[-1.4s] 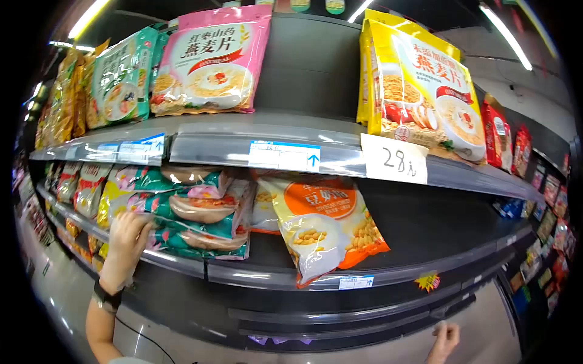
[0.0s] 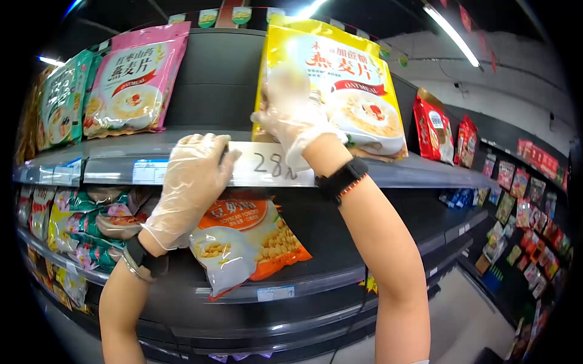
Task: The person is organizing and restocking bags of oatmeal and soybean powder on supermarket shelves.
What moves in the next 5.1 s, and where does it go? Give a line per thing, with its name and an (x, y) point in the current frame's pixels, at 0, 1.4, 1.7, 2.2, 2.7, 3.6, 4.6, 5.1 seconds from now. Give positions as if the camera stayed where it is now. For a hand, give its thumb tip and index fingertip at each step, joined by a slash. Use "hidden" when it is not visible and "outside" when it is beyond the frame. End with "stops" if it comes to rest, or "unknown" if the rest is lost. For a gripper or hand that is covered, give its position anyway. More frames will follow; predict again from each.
yellow oatmeal bag: (339, 91) (344, 64) (358, 52) (409, 67) (429, 89) (343, 80) (374, 86) (398, 97)
right hand: (264, 116)/(270, 97) (265, 97)/(270, 102) (260, 100)/(270, 104) (258, 119)/(260, 117) (359, 143)/(348, 128) (315, 98)/(317, 78) (328, 135)/(318, 118) (292, 92)/(287, 84)

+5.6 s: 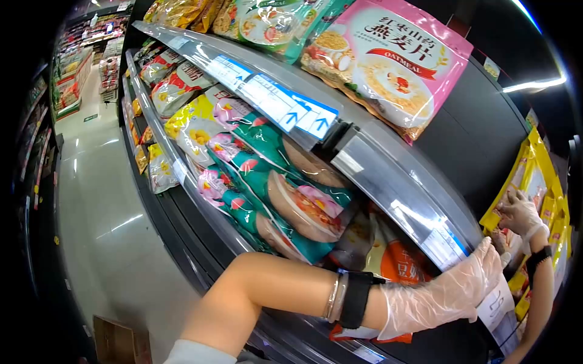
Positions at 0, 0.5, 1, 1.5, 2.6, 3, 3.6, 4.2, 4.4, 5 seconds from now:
left hand: (472, 316)/(498, 254) (481, 303)/(503, 253) (473, 312)/(497, 250) (471, 308)/(500, 250) (237, 43)/(238, 39) (235, 44)/(238, 38) (236, 45)/(238, 38) (236, 44)/(235, 40) stops
right hand: (502, 226)/(500, 208) (519, 268)/(521, 249) (537, 222)/(538, 214) (439, 357)/(458, 344) (327, 128)/(363, 105) (336, 131)/(362, 104) (342, 131)/(361, 105) stops

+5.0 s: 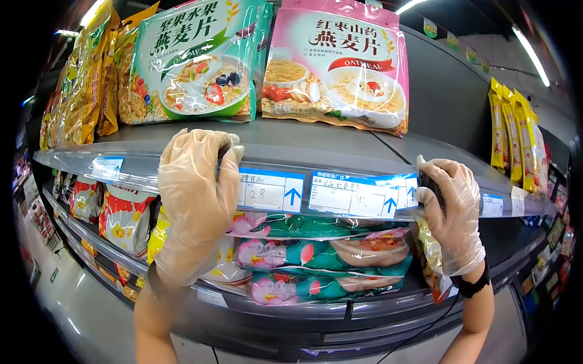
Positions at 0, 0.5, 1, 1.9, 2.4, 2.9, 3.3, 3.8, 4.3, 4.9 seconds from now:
left hand: (233, 147)/(230, 142) (234, 148)/(231, 143) (281, 20)/(258, 39) (294, 44)/(287, 38) (283, 46)/(280, 40) (272, 59)/(274, 52) (268, 62)/(294, 45) outside (165, 2)/outside (136, 123)/(143, 127)
right hand: (423, 190)/(426, 162) (422, 189)/(426, 163) (450, 68)/(450, 70) (402, 56)/(404, 56) (390, 60)/(400, 62) (404, 68)/(398, 63) (395, 31)/(405, 36) outside/(442, 12) outside (454, 37)/(467, 50)

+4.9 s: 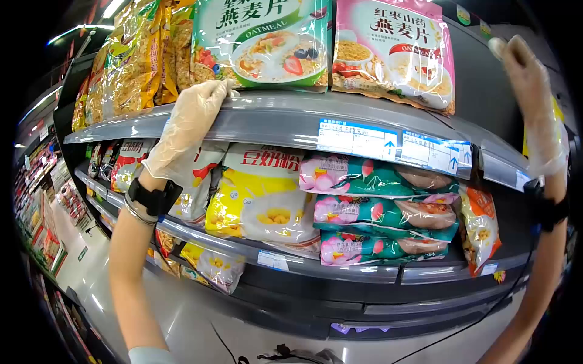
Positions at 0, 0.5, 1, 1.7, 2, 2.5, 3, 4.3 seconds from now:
red and white soy milk powder bag: (199, 182) (199, 182) (199, 182) (199, 182) (199, 182) (199, 182) (199, 182) (162, 170)
left hand: (225, 83)/(227, 89) (225, 83)/(222, 93) (211, 98)/(217, 90) (198, 297)/(203, 305) (212, 310)/(209, 322) (179, 286)/(179, 296) (146, 245)/(150, 247) (158, 180)/(162, 179)
right hand: (495, 43)/(504, 52) (388, 229)/(400, 196) (412, 306)/(419, 305) (407, 298)/(409, 310) (379, 297)/(385, 307) (349, 299)/(351, 300) (234, 280)/(236, 283) (262, 281)/(267, 283)

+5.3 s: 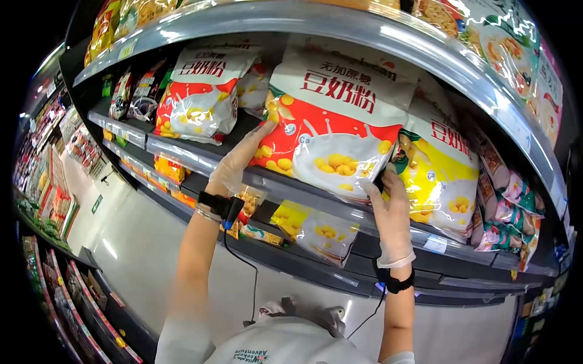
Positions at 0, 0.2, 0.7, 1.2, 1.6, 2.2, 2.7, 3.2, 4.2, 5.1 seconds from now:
red and white soy milk powder bag: (332, 123) (332, 124) (332, 124) (324, 123) (320, 126) (321, 130) (322, 132) (320, 134) (339, 137) (339, 137)
left hand: (269, 121)/(271, 129) (259, 126)/(273, 128) (274, 127)/(273, 131) (270, 116)/(273, 123) (259, 126)/(259, 123) (263, 130)/(256, 131) (262, 131)/(260, 136) (256, 152)/(255, 131) (423, 207)/(435, 183) (463, 218)/(473, 207)
right hand: (370, 185)/(387, 169) (357, 186)/(371, 175) (355, 203)/(372, 179) (375, 178)/(375, 176) (371, 174)/(374, 174) (366, 197)/(374, 187) (360, 207)/(371, 188) (355, 206)/(370, 190) (441, 245)/(448, 239) (460, 259)/(466, 255)

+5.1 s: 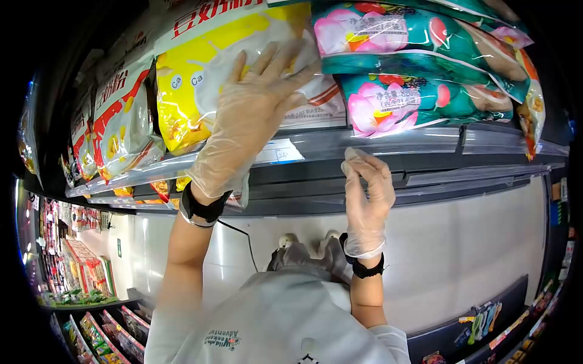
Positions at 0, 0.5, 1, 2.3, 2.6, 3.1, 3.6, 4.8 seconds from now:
orange soybean powder bag: (531, 100) (531, 100) (531, 100) (531, 100) (535, 85) (523, 81) (520, 80) (507, 73)
left hand: (299, 96)/(311, 66) (299, 95)/(298, 68) (292, 98)/(296, 68) (536, 170)/(547, 160) (553, 149)/(559, 137) (546, 128)/(552, 112) (540, 127)/(550, 105) (539, 119)/(519, 100)
right hand: (345, 166)/(349, 157) (357, 175)/(362, 162) (341, 165)/(363, 124) (525, 184)/(525, 193) (546, 166)/(546, 171) (549, 153)/(551, 152) (553, 155)/(554, 152) (544, 98)/(535, 80)

